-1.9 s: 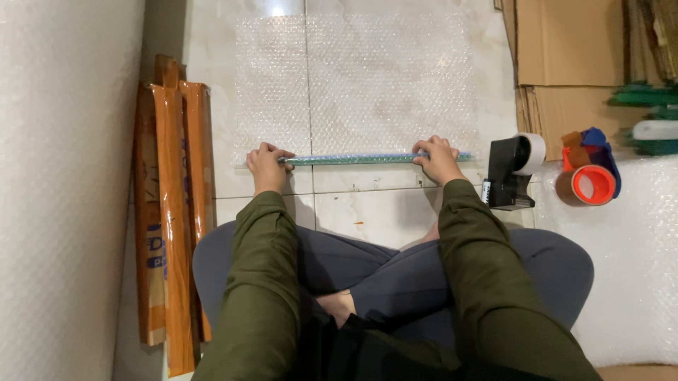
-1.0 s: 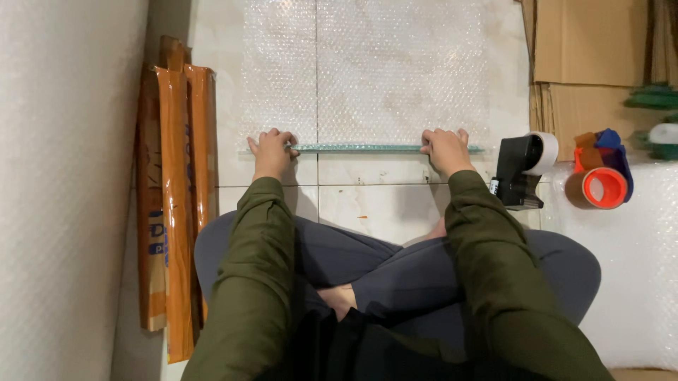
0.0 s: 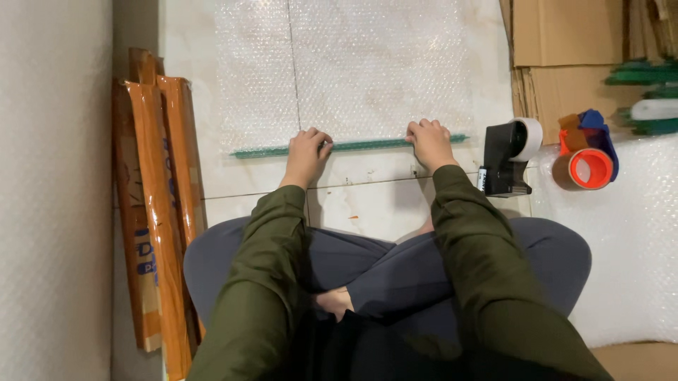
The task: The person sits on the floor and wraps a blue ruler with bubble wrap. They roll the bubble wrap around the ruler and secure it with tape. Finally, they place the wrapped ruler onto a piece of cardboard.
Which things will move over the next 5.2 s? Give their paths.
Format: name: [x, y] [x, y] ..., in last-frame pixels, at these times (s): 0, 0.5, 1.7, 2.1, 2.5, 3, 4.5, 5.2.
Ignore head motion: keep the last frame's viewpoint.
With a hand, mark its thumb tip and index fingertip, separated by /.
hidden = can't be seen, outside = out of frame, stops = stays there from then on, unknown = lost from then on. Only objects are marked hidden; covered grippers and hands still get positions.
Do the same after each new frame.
left hand: [331, 147]/[328, 145] [332, 153]/[330, 149] [299, 163]/[303, 157] [300, 163]/[303, 155] [298, 160]/[300, 153] [295, 157]/[291, 156] [313, 162]/[314, 159] [316, 161]/[311, 154]
right hand: [406, 138]/[411, 139] [408, 149]/[411, 141] [405, 161]/[405, 152] [404, 156]/[406, 150] [405, 150]/[405, 146] [405, 148]/[407, 147] [404, 145]/[406, 149] [398, 154]/[400, 153]

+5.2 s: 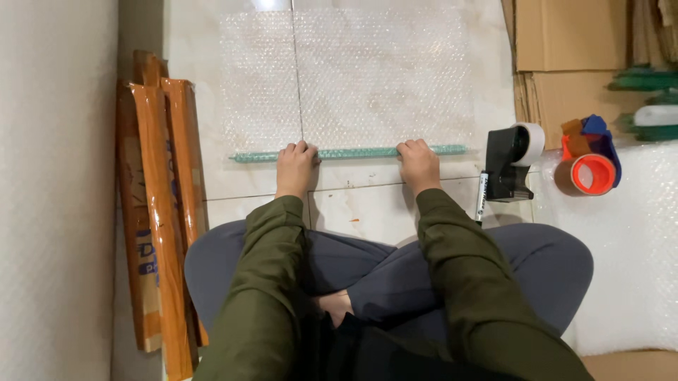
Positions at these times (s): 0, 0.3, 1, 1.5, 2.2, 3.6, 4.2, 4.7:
left hand: [318, 163]/[313, 155] [318, 152]/[316, 147] [323, 162]/[323, 156] [345, 149]/[332, 125] [352, 133]/[327, 109] [352, 128]/[326, 103] [355, 116]/[326, 87] [354, 97]/[328, 74]
right hand: [399, 157]/[401, 155] [399, 148]/[399, 146] [399, 162]/[396, 160] [399, 161]/[396, 160] [394, 140]/[396, 118] [463, 148]/[467, 150] [347, 168]/[348, 137] [346, 154]/[346, 123]

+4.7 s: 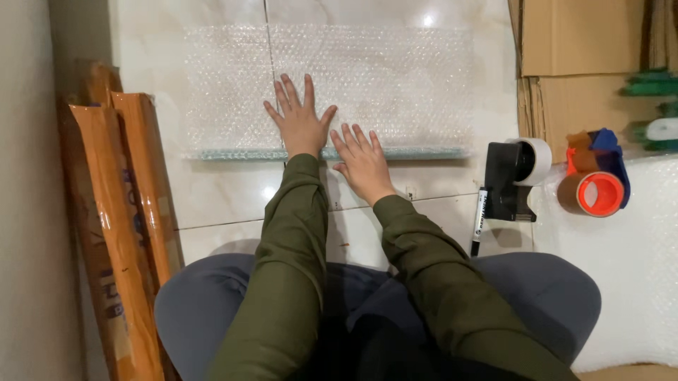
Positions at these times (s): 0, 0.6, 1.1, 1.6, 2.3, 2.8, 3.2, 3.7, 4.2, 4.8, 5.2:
blue and green ruler: [334, 155] [332, 149] [333, 149] [333, 150] [330, 147] [332, 184] [332, 182] [331, 174] [335, 171] [333, 177] [337, 186]
clear bubble wrap sheet: [328, 93] [329, 91] [332, 97] [331, 97] [326, 95] [330, 133] [328, 135] [329, 130] [332, 128] [327, 136] [330, 146]
left hand: [338, 105]/[308, 77] [327, 88]/[317, 68] [204, 156]/[204, 147] [320, 146]/[313, 145] [319, 138]/[309, 142] [321, 173]/[311, 176] [317, 170]/[299, 141] [323, 152]/[295, 124] [334, 170]/[320, 166] [336, 178]/[326, 174] [338, 187]/[325, 183]
right hand: [331, 167]/[331, 133] [329, 142]/[328, 118] [329, 148]/[327, 127] [330, 148]/[327, 124] [359, 144]/[356, 141] [362, 180]/[358, 180] [365, 174]/[360, 167] [357, 156]/[356, 128] [352, 146]/[359, 116] [349, 153]/[351, 124] [352, 162]/[353, 133]

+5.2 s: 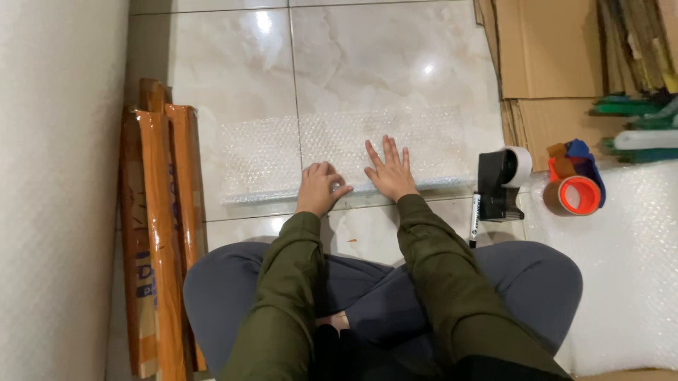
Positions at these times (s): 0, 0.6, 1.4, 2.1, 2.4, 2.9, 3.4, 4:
left hand: [352, 190]/[340, 187] [357, 177]/[340, 146] [349, 167]/[333, 135] [247, 195]/[248, 183] [351, 195]/[345, 181] [351, 193]/[347, 191] [350, 189]/[346, 189] [347, 177]/[342, 181]
right hand: [364, 168]/[365, 144] [363, 159]/[365, 134] [349, 185]/[346, 177] [350, 183]/[348, 182] [351, 193]/[346, 191] [354, 188]/[352, 187] [424, 194]/[414, 183] [363, 196]/[355, 188]

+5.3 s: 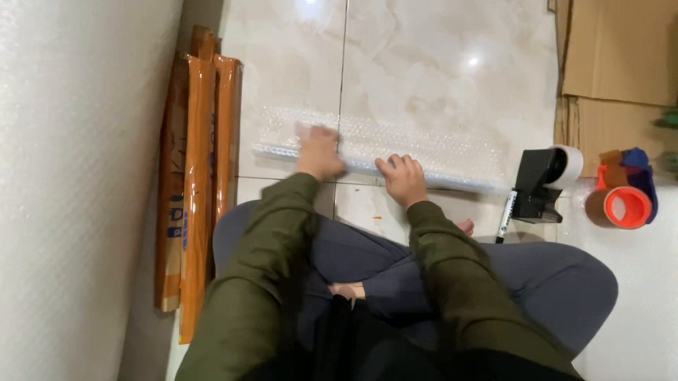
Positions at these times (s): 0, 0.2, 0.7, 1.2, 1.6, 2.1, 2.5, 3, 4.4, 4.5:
blue and green ruler: [376, 168] [379, 169] [375, 165] [379, 158] [380, 152] [381, 149] [384, 159] stops
black tape dispenser: [541, 184] [541, 184] [541, 184] [541, 184] [541, 184] [541, 184] [541, 184] [541, 184] [540, 146] [539, 147]
left hand: [346, 164]/[338, 143] [386, 157]/[372, 160] [379, 147]/[374, 121] [384, 135]/[373, 108] [392, 125]/[380, 104] [390, 136]/[379, 133] [387, 144]/[384, 142] [388, 156]/[388, 152] [389, 154]/[385, 160] [389, 153]/[385, 160]
right hand: [384, 169]/[377, 164] [382, 170]/[382, 164] [381, 154]/[381, 131] [379, 145]/[380, 129] [382, 154]/[384, 148] [386, 145]/[387, 145] [385, 154]/[390, 150] [391, 156]/[394, 155] [527, 160]/[540, 169] [551, 157]/[545, 167]

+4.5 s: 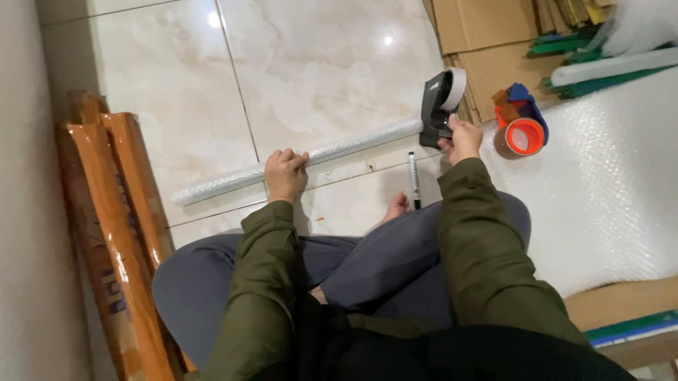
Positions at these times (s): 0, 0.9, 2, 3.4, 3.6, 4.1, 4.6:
left hand: [308, 156]/[307, 163] [309, 156]/[308, 164] [308, 159]/[307, 163] [300, 159]/[294, 165] [306, 159]/[303, 150] [309, 160]/[311, 148] [314, 162]/[312, 140]
right hand: [453, 114]/[453, 124] [436, 140]/[432, 142] [450, 132]/[443, 142] [301, 153]/[318, 157] [303, 157]/[321, 159] [317, 163]/[323, 159] [364, 156]/[360, 150]

